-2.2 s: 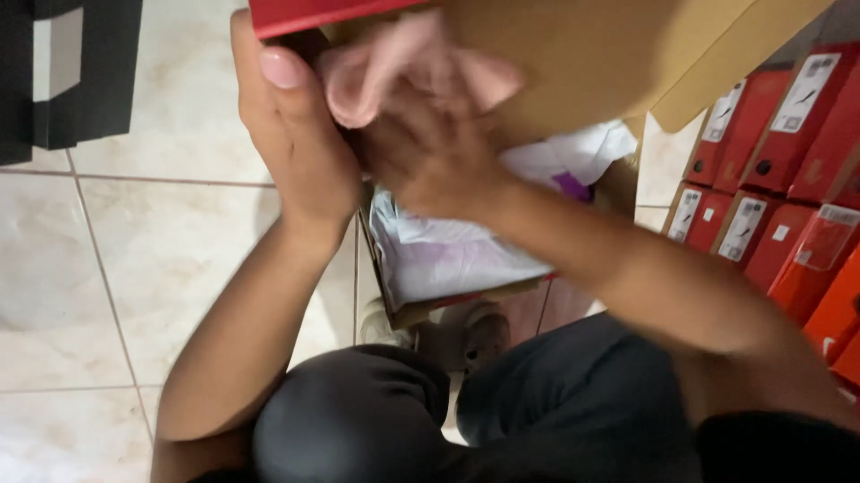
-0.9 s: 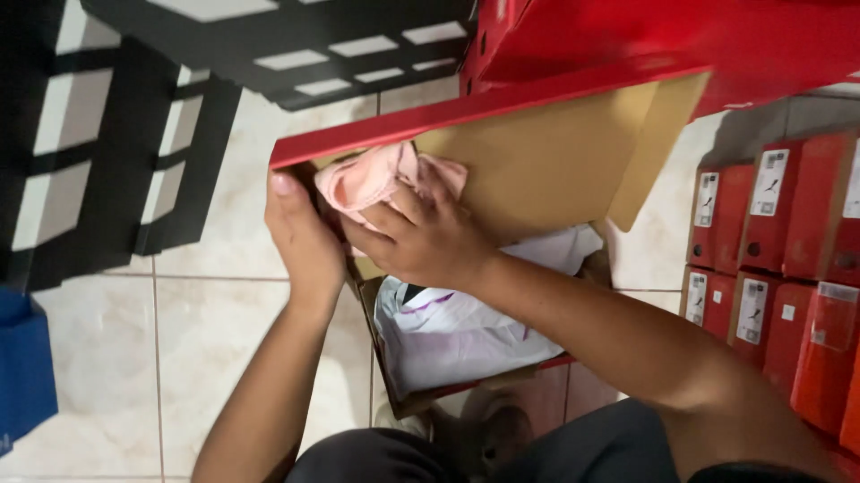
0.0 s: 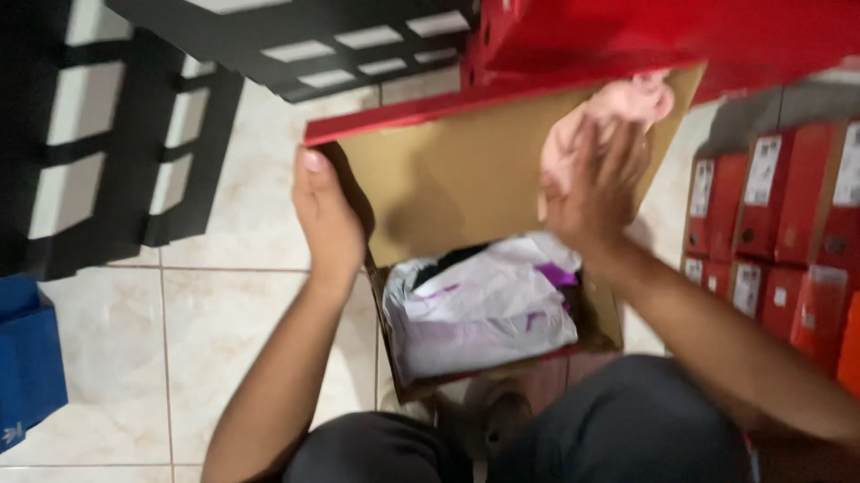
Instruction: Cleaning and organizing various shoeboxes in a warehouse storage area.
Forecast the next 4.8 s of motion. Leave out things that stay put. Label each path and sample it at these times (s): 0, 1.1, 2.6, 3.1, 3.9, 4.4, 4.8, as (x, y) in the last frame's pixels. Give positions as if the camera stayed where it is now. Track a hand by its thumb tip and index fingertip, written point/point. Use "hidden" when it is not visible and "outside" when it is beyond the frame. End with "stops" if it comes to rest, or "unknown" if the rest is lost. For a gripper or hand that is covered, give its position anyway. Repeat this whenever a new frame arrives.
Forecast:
pink cloth: (601, 127) (637, 279) hidden outside outside outside outside
red Puma shoebox: (490, 241) (500, 295) hidden hidden outside outside outside
left hand: (314, 150)/(352, 140) (386, 314)/(380, 268) unknown
right hand: (539, 172)/(584, 121) (638, 264)/(631, 230) unknown

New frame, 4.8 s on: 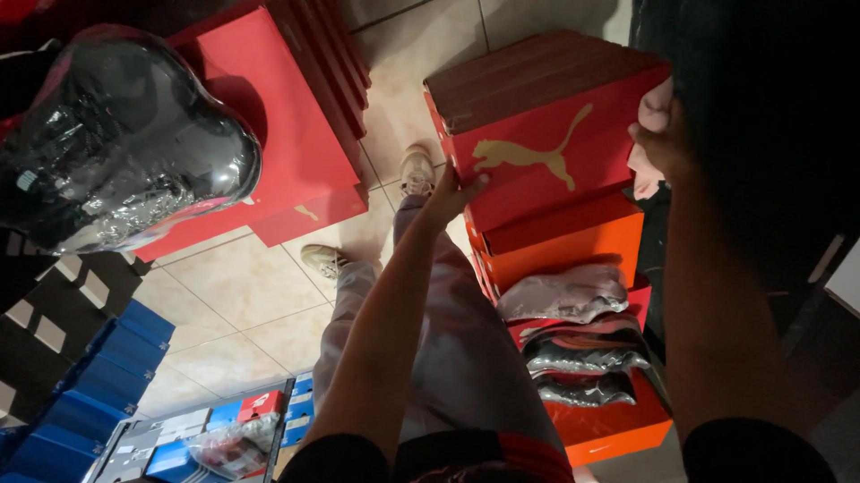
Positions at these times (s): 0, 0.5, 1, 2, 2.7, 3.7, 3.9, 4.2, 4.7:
pink cloth: (652, 134) (666, 132) (380, 232) (304, 120) (312, 135) (335, 125) (349, 119) (282, 121) (262, 113)
red Puma shoebox: (554, 148) (556, 163) (524, 144) hidden hidden hidden hidden hidden hidden
red Puma shoebox: (308, 211) (308, 211) (308, 211) (321, 128) (324, 145) (320, 152) stops
left hand: (493, 174)/(461, 150) (486, 187)/(455, 154) (286, 245)/(283, 232) (256, 153)/(247, 138) (259, 151)/(251, 137) (249, 158)/(243, 145) stops
right hand: (629, 133)/(656, 108) (640, 129)/(684, 107) (364, 245)/(405, 219) (301, 157)/(286, 134) (293, 141)/(298, 116) (308, 115)/(326, 114) (327, 112)/(336, 103) (275, 126)/(280, 108) (251, 121)/(252, 105)

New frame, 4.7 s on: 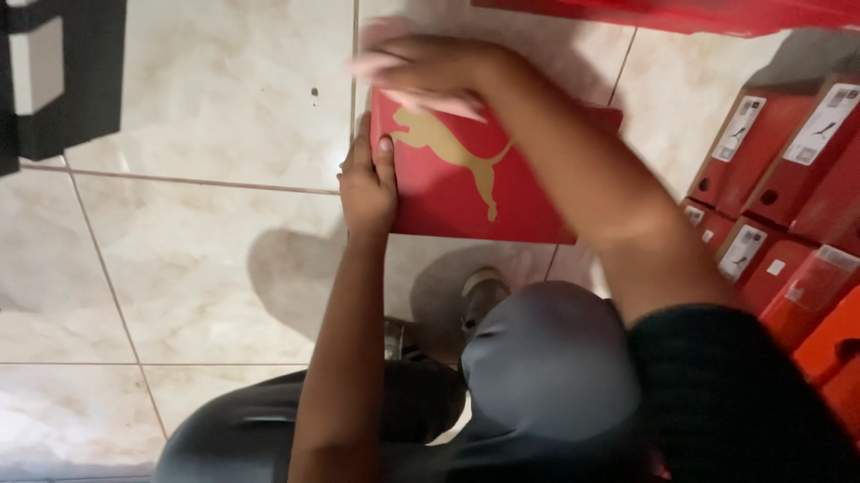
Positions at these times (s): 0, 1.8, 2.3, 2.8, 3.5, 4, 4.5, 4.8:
pink cloth: (410, 78) (501, 111) (539, 114) (496, 144) (584, 122) (595, 125) (600, 136) (515, 170)
red Puma shoebox: (489, 164) (488, 154) (487, 161) (511, 154) (502, 167) (493, 171) (498, 170) (509, 167)
left hand: (382, 146)/(365, 123) (248, 169)/(292, 117) (341, 157)/(322, 121) (263, 173)/(290, 121) (392, 148)/(373, 114) (429, 154)/(412, 114) stops
right hand: (394, 85)/(386, 63) (457, 138)/(450, 73) (475, 170)/(476, 121) (461, 191)/(447, 157) (519, 158)/(525, 136) (535, 151)/(546, 112) (541, 154)/(565, 107) (464, 198)/(453, 161)

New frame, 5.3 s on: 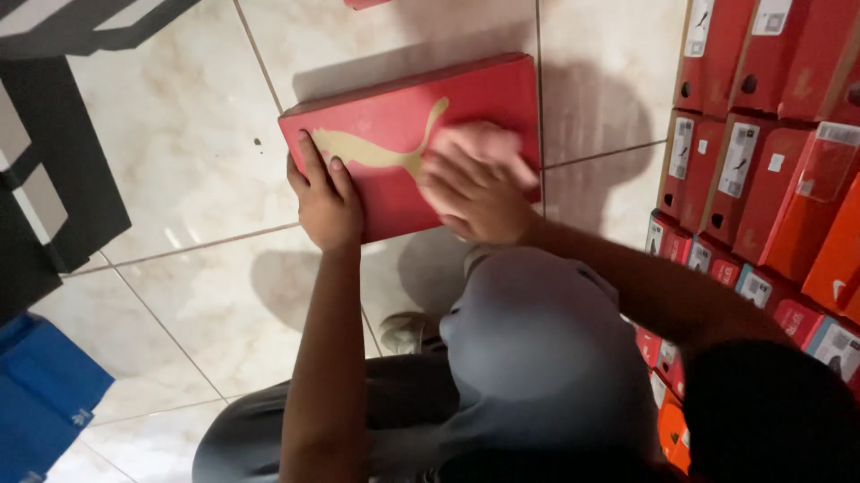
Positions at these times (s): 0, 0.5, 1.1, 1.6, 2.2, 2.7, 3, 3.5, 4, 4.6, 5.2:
pink cloth: (480, 154) (516, 83) (523, 100) (522, 65) (456, 69) (398, 108) (412, 97) (361, 164) (277, 128) (267, 126) (251, 222)
red Puma shoebox: (417, 150) (413, 145) (414, 131) (413, 130) (402, 155) (402, 160) (394, 158) (405, 134) (399, 130) (396, 131) (379, 123)
left hand: (336, 165)/(303, 137) (331, 164)/(298, 139) (330, 156)/(296, 130) (330, 151)/(295, 124) (326, 157)/(293, 131) (330, 157)/(296, 131) (320, 158)/(290, 132) (390, 186)/(354, 140) (275, 126)/(267, 104) (263, 131)/(262, 101) (228, 242)/(243, 228)
right hand: (441, 213)/(427, 178) (510, 67)/(527, 21) (513, 81)/(530, 35) (519, 42)/(523, 28) (384, 98)/(397, 53) (354, 81)/(375, 79) (376, 71)/(402, 90) (381, 187)/(352, 163) (404, 156)/(394, 85) (404, 159)/(395, 88) (392, 152)/(396, 76)

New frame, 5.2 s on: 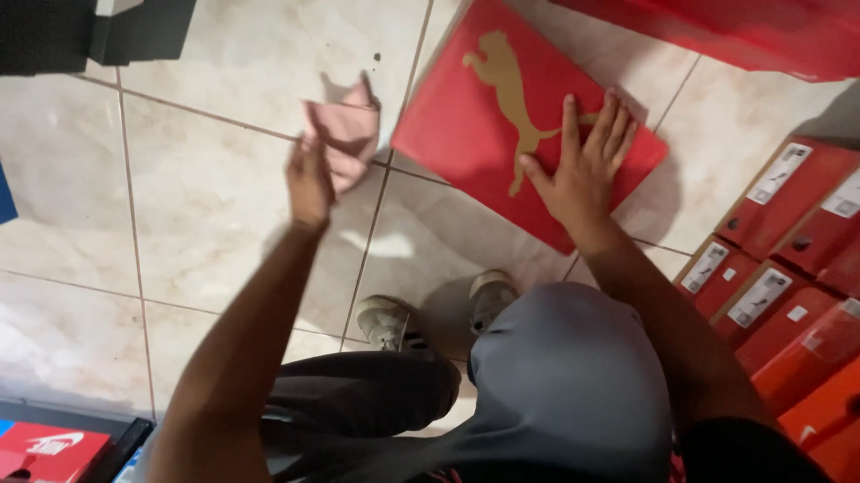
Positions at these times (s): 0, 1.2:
pink cloth: (343, 134) (393, 81)
red Puma shoebox: (524, 123) (475, 117)
left hand: (314, 140)/(327, 134) (387, 81)/(374, 38)
right hand: (518, 154)/(569, 96) (498, 131)/(535, 79)

